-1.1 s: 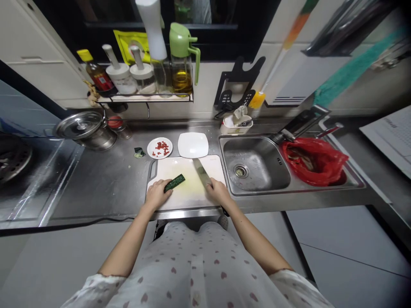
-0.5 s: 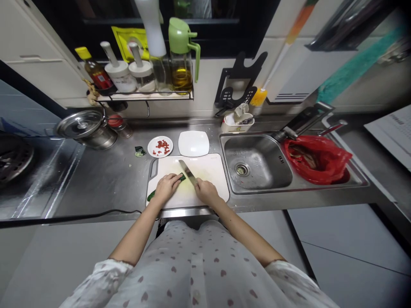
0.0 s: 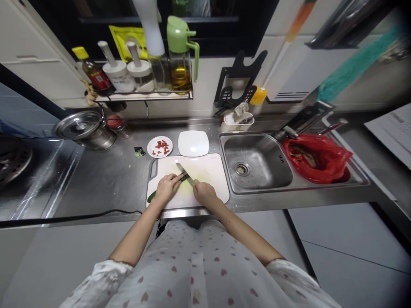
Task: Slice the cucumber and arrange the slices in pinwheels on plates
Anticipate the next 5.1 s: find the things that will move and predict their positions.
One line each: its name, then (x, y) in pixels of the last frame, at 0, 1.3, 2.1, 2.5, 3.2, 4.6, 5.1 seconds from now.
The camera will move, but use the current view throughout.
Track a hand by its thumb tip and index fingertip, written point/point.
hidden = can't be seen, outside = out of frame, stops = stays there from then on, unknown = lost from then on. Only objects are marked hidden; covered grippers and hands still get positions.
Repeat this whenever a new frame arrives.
right hand: (196, 186)/(195, 186) (201, 194)/(198, 192) (199, 192)/(196, 191) (197, 189)/(193, 188) (195, 188)/(191, 187) (196, 190)/(193, 188) (199, 190)/(198, 189)

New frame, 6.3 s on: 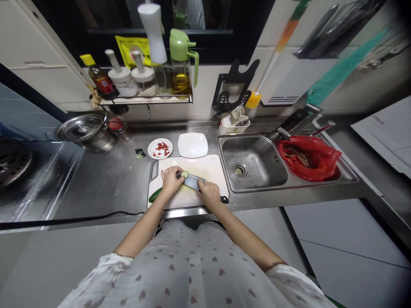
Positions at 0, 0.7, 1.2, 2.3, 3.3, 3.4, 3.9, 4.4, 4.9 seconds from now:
thin round cucumber slice: (185, 175) (163, 165) stops
left hand: (184, 175)/(183, 172) (162, 165)/(159, 162) (162, 164)/(161, 161) (181, 179)/(183, 175) stops
right hand: (199, 190)/(199, 183) (204, 186)/(205, 184) (204, 186)/(205, 184) (196, 184)/(196, 185) (201, 193)/(199, 193) (202, 194)/(200, 194) (199, 190)/(196, 190) (201, 193)/(199, 193) (197, 190)/(195, 190)

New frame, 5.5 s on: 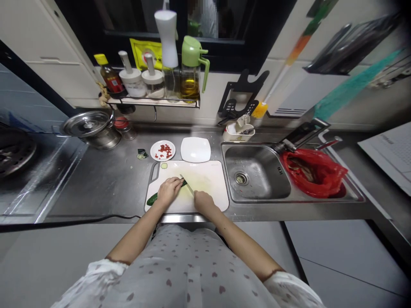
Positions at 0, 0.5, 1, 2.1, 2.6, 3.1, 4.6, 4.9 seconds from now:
left hand: (182, 183)/(184, 182) (182, 183)/(184, 182) (182, 183)/(184, 181) (181, 184)/(184, 181) (182, 184)/(184, 182) (181, 184)/(184, 181) (181, 183)/(183, 180) (176, 177)/(178, 173)
right hand: (197, 198)/(195, 197) (197, 197)/(194, 196) (201, 204)/(199, 203) (195, 195)/(192, 192) (201, 203)/(199, 203) (196, 194)/(194, 194) (204, 200)/(204, 196) (203, 200)/(204, 194)

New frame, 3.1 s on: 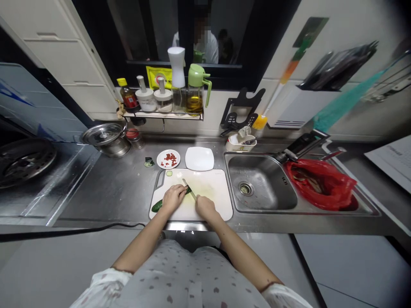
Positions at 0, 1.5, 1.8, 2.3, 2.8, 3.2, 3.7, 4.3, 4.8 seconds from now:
kitchen knife with black handle: (193, 196) (203, 200) (201, 199) (203, 202) (203, 202) (206, 199) (209, 198) stops
thin round cucumber slice: hidden (194, 189) (192, 187) (190, 188) (189, 189) (176, 179) (171, 174) stops
left hand: (185, 191)/(188, 189) (185, 190)/(187, 188) (181, 183)/(182, 180) (189, 189)/(188, 184) (186, 189)/(189, 181) (174, 178)/(174, 173) (169, 174)/(168, 170) stops
right hand: (200, 202)/(197, 201) (207, 207)/(208, 204) (207, 207)/(207, 202) (208, 209)/(208, 200) (209, 210)/(208, 202) (210, 207)/(211, 200) stops

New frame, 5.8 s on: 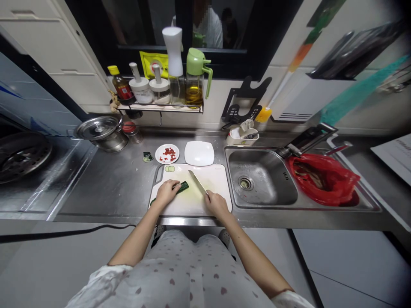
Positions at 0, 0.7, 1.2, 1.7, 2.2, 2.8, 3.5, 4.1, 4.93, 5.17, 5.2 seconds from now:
kitchen knife with black handle: (202, 190) (197, 194) (196, 192) (194, 193) stops
left hand: (180, 184)/(180, 183) (184, 193)/(187, 187) (183, 190)/(187, 185) stops
right hand: (206, 195)/(206, 196) (202, 199)/(202, 200) (201, 198)/(201, 199) (198, 198)/(198, 199) (198, 199)/(198, 200) (198, 201)/(197, 201) stops

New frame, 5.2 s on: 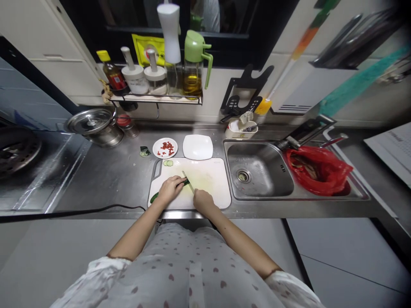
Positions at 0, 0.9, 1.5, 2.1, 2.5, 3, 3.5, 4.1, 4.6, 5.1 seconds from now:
kitchen knife with black handle: (192, 188) (194, 190) (194, 191) (189, 182) (189, 183) (194, 191) (198, 196) (205, 187) (206, 189) (208, 192)
left hand: (183, 183)/(187, 179) (183, 184)/(187, 179) (184, 184)/(188, 180) (183, 184)/(188, 179) (183, 184)/(187, 179) (183, 184)/(188, 179) (183, 184)/(187, 180) (180, 180)/(182, 176) (187, 176)/(187, 170) (193, 180)/(195, 178)
right hand: (197, 196)/(195, 195) (198, 197)/(197, 197) (200, 198)/(198, 198) (194, 190)/(192, 188) (194, 190)/(192, 188) (200, 199)/(198, 199) (203, 202)/(202, 203) (209, 196)/(210, 191) (210, 197)/(211, 186) (212, 199)/(211, 188)

